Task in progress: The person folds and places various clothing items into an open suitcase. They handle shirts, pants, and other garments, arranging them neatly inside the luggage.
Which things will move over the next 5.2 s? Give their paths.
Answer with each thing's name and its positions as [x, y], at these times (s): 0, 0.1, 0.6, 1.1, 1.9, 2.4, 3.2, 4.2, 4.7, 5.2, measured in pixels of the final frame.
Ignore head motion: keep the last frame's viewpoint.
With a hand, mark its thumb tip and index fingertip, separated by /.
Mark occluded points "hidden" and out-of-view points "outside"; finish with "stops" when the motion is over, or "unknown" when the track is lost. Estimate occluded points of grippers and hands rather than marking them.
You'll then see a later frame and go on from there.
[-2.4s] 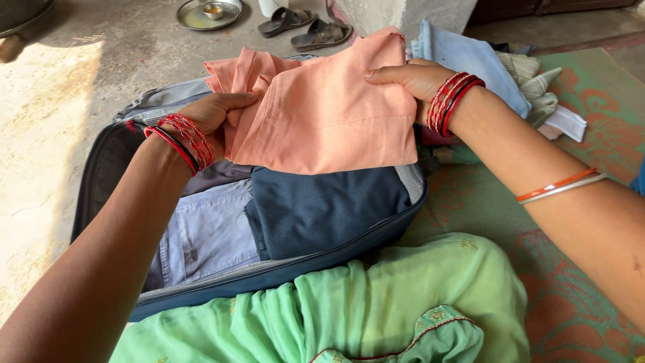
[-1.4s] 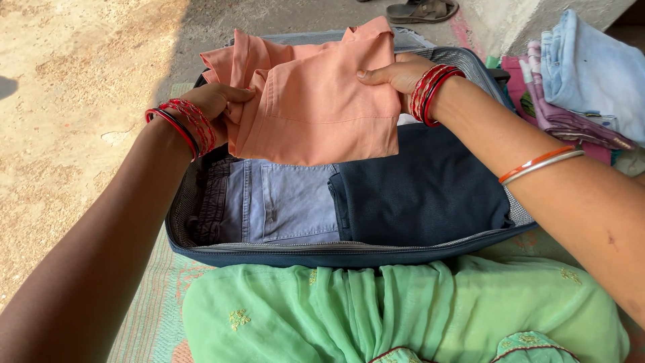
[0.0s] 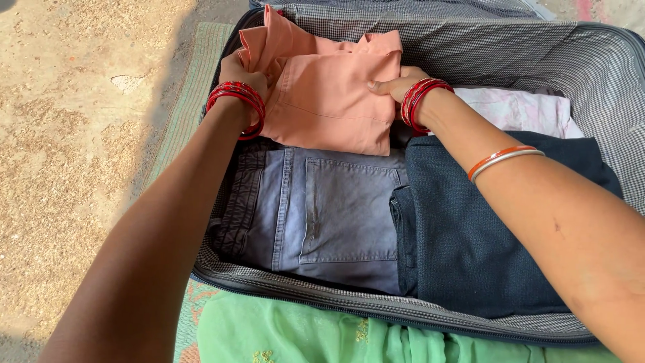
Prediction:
folded peach garment: [324, 93] [324, 93] [325, 98] [325, 97] [316, 97] [315, 98] [314, 101] [316, 101] [317, 99] [279, 86]
left hand: [269, 72]/[267, 58] [270, 72]/[265, 56] [268, 83]/[249, 61] [274, 81]/[279, 30] [303, 144]/[299, 75] [301, 139]/[302, 78] [276, 137]/[300, 84] [263, 123]/[302, 85] [284, 106]/[304, 78] [296, 133]/[319, 86]
right hand: [369, 85]/[372, 81] [368, 86]/[371, 82] [365, 93]/[378, 89] [376, 92]/[392, 57] [350, 139]/[345, 68] [350, 137]/[343, 70] [347, 148]/[343, 73] [356, 152]/[345, 71] [364, 142]/[347, 74] [393, 139]/[378, 91]

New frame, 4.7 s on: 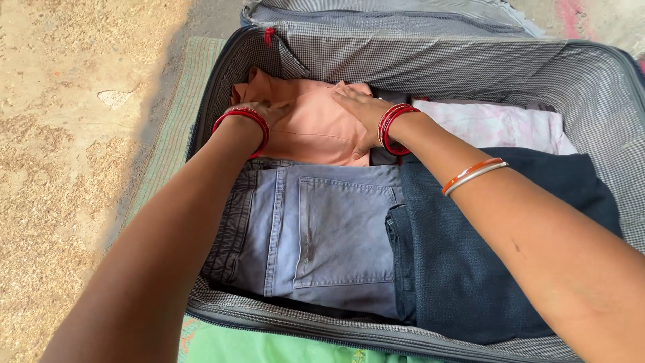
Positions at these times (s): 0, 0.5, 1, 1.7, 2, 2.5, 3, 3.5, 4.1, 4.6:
folded peach garment: [307, 119] [254, 110] stops
left hand: [274, 129]/[292, 99] [288, 158]/[308, 107] [359, 177]/[395, 125] [553, 199]/[596, 131] outside outside outside outside outside/[621, 128] outside/[632, 136]
right hand: [359, 160]/[336, 92] [391, 159]/[371, 110] [519, 193]/[491, 135] outside outside outside outside outside outside outside

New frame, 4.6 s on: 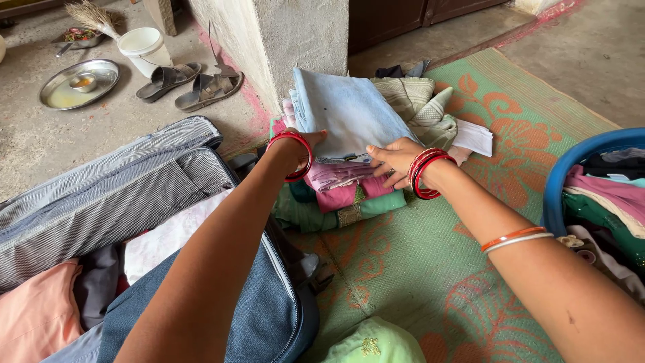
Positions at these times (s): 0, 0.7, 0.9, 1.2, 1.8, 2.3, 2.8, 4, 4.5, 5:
folded light blue jeans: [348, 116] [349, 110] [349, 108] [352, 109] [352, 108] [359, 96] [370, 62] [386, 61] [379, 91] [373, 122]
left hand: [325, 132]/[307, 151] [327, 116]/[317, 127] [326, 114]/[317, 128] [326, 114]/[316, 132] [322, 119]/[318, 138] [281, 128]/[317, 147] [286, 113]/[324, 137] [240, 120]/[302, 114] [228, 74]/[296, 88] [286, 80]/[281, 106]
right hand: [368, 148]/[375, 167] [379, 122]/[371, 136] [381, 121]/[374, 136] [375, 122]/[373, 134] [369, 114]/[365, 128] [362, 102]/[363, 106] [363, 68]/[378, 63] [445, 50]/[440, 50] [456, 91]/[439, 84] [445, 126]/[434, 105]

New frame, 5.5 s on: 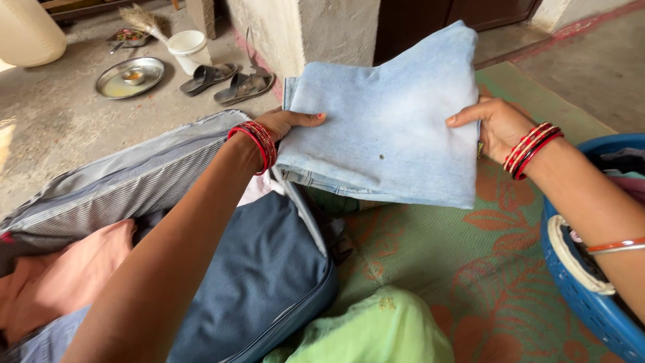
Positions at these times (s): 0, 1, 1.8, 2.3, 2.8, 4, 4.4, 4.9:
folded light blue jeans: [383, 131] [335, 169] [278, 180] [206, 201] [134, 241] [54, 325] [89, 329] [108, 328]
left hand: [324, 118]/[316, 124] [264, 174]/[254, 176] [196, 190]/[200, 194] [106, 211]/[120, 209] [26, 262]/[46, 255] outside outside outside
right hand: [451, 119]/[441, 105] [381, 140]/[382, 131] [319, 154]/[326, 142] [251, 168]/[265, 156] [183, 208]/[197, 193] [117, 297]/[140, 269] [145, 305]/[155, 288] [156, 307]/[171, 285]

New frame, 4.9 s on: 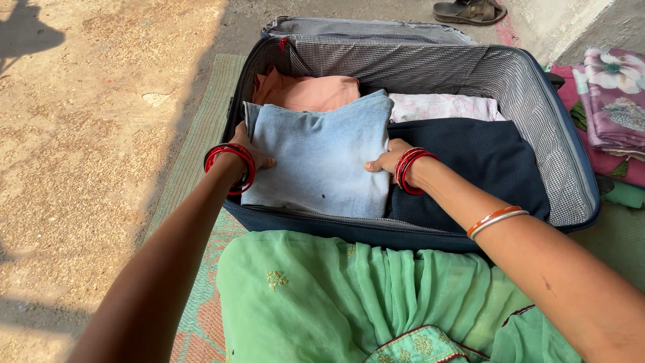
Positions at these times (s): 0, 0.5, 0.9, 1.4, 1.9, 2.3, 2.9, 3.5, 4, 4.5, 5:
folded light blue jeans: [317, 159] [315, 162] [319, 161] [318, 161] [316, 163] [316, 161] [316, 163] [316, 166] [313, 167] [318, 164] [336, 183]
left hand: [275, 163]/[241, 124] [256, 160]/[235, 132] [270, 199]/[263, 131] [258, 206]/[290, 146] [255, 214]/[298, 142] [250, 190]/[304, 137] [262, 190]/[288, 116] [264, 187]/[290, 116] [261, 181]/[285, 115] [258, 179]/[287, 132] [280, 187]/[300, 132]
right hand: [366, 165]/[373, 156] [361, 172]/[375, 157] [362, 182]/[390, 130] [360, 223]/[340, 151] [357, 224]/[334, 154] [362, 222]/[335, 150] [362, 188]/[340, 118] [361, 190]/[338, 121] [359, 191]/[337, 122] [362, 201]/[345, 139] [385, 198]/[364, 155]

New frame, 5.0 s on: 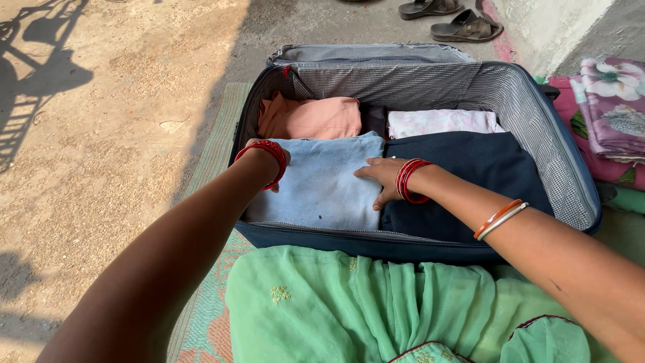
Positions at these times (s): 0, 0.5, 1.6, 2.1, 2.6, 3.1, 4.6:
left hand: [275, 206]/[293, 153] [348, 161]/[355, 123] [495, 121]/[505, 76] [557, 127]/[570, 85] [601, 127]/[614, 88] [631, 136]/[640, 102] [600, 135]/[562, 140]
right hand: [378, 212]/[356, 172] [417, 185]/[401, 153] [571, 138]/[556, 102] [643, 144]/[628, 102] outside outside outside

